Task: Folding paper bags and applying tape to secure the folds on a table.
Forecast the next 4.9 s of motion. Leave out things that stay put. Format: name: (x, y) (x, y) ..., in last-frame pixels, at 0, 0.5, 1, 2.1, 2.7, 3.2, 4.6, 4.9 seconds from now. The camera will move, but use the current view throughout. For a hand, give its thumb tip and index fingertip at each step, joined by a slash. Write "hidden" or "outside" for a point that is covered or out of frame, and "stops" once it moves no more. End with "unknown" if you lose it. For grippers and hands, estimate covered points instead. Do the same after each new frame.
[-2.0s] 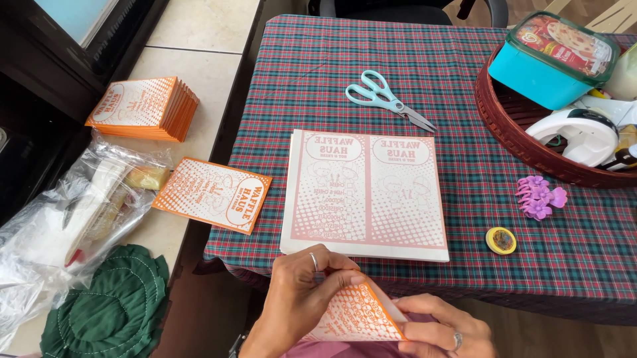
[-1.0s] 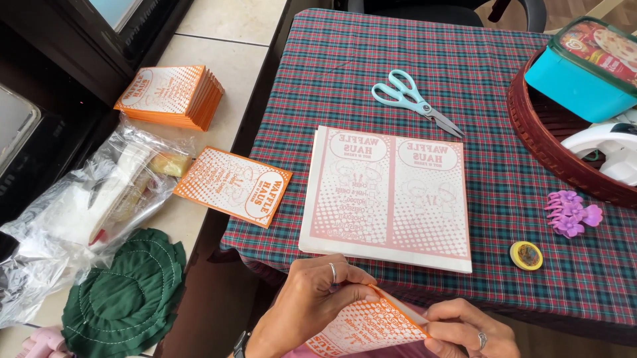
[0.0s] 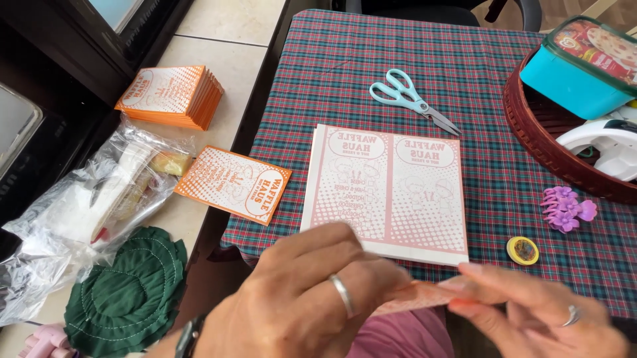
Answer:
folded orange Waffle Haus paper bag: (408, 296) (383, 184) (375, 184) (381, 181) stops
small round yellow lid: (523, 251) (523, 251) (523, 251) (525, 250) (456, 234) (414, 231) (455, 227) (448, 235)
left hand: (393, 289)/(401, 284) (350, 241)/(353, 236) (348, 241)/(352, 240) (357, 229)/(352, 239) (359, 242)/(383, 245) (358, 246)/(392, 236) (351, 232)/(372, 225) (355, 238)/(374, 227)
right hand: (452, 294)/(474, 260) (412, 241)/(411, 238) (414, 242)/(404, 237) (513, 254)/(523, 243) (439, 243)/(449, 223) (402, 241)/(407, 221) (439, 235)/(450, 216) (432, 244)/(440, 226)

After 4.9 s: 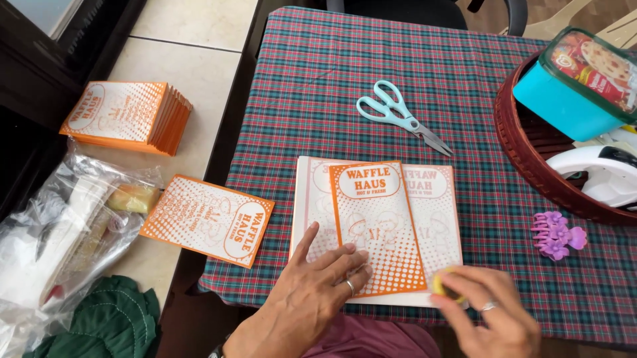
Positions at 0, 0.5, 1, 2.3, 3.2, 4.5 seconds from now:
folded orange Waffle Haus paper bag: (376, 229) (364, 269) (192, 215) (207, 224) stops
small round yellow lid: (449, 287) (531, 271) (533, 265) (527, 269) stops
left hand: (349, 286)/(368, 272) (366, 323)/(372, 323) (117, 217)/(94, 212) (315, 304)/(297, 280) (313, 304)/(298, 294) (308, 305)/(298, 293)
right hand: (431, 294)/(440, 277) (514, 266)/(530, 258) (509, 253)/(529, 250) (452, 310)/(456, 283) (456, 315)/(458, 284) (452, 309)/(456, 291)

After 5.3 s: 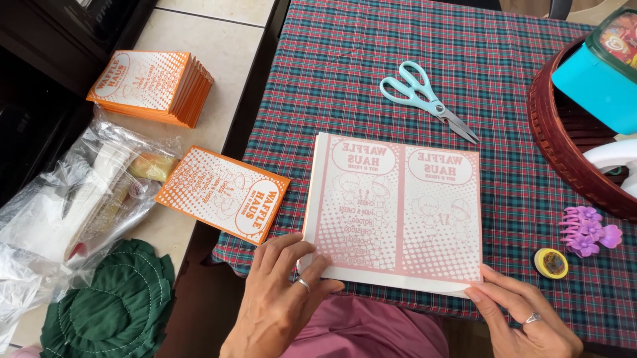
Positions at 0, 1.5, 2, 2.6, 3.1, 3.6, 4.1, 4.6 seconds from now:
left hand: (343, 282)/(326, 263) (376, 271)/(369, 276) (369, 269)/(373, 271) (380, 275)/(371, 275) (374, 266)/(372, 275) (365, 271)/(374, 271) (363, 273)/(374, 268) (358, 274)/(368, 267)
right hand: (470, 286)/(473, 280) (408, 282)/(410, 275) (402, 285)/(409, 272) (402, 286)/(410, 273) (405, 283)/(410, 271) (409, 278)/(410, 271) (399, 274)/(401, 271) (385, 270)/(386, 269)

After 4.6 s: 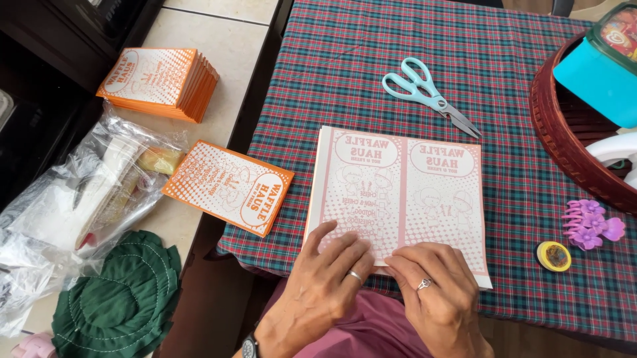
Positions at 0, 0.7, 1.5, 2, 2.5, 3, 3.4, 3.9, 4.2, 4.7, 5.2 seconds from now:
left hand: (362, 261)/(372, 255) (324, 270)/(312, 241) (319, 267)/(315, 250) (319, 270)/(313, 252) (318, 268)/(311, 255) (319, 260)/(313, 252) (318, 246)/(314, 243) (321, 243)/(310, 245) (321, 241)/(308, 245) (321, 241)/(301, 250) (342, 260)/(338, 264)
right hand: (388, 258)/(389, 257) (383, 265)/(384, 261) (385, 267)/(385, 262) (384, 270)/(386, 262) (381, 269)/(385, 261) (383, 264)/(387, 257) (387, 259)/(393, 258) stops

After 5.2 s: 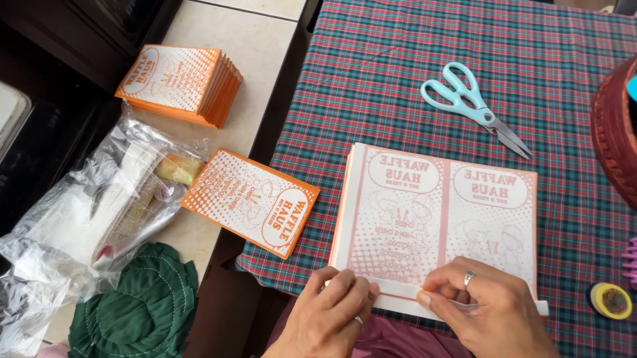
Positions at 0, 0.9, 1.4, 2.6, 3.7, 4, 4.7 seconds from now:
small round yellow lid: (611, 300) (611, 300) (611, 300) (611, 300) (550, 326) (494, 323) (478, 315)
left hand: (374, 302)/(368, 304) (383, 304)/(424, 297) (349, 284)/(455, 298) (349, 282)/(463, 303) (371, 293)/(459, 300) (380, 303)/(455, 301) (399, 314)/(452, 298)
right hand: (420, 296)/(427, 297) (443, 303)/(451, 304) (475, 305)/(479, 301) (526, 315)/(528, 306) (534, 331)/(546, 306) (476, 332)/(483, 302) (462, 324)/(465, 295)

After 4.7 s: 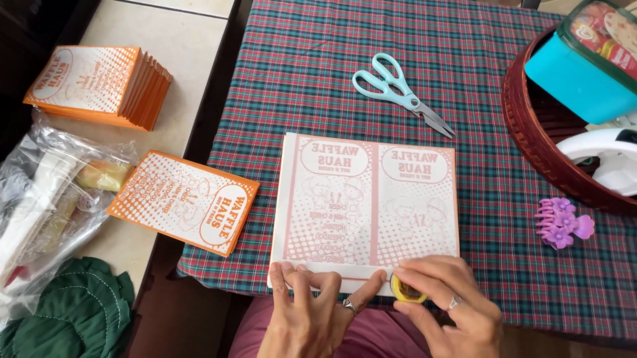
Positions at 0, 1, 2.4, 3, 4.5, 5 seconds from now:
small round yellow lid: (409, 286) (379, 286) (349, 291) (437, 285) (345, 292) (321, 275)
left hand: (341, 297)/(385, 273) (314, 299)/(348, 268) (302, 262)/(302, 237) (302, 262)/(305, 240) (302, 264)/(306, 239) (330, 295)/(319, 260)
right hand: (395, 297)/(396, 269) (366, 299)/(368, 271) (335, 311)/(343, 277) (422, 294)/(441, 266) (327, 313)/(342, 270) (328, 299)/(342, 271)

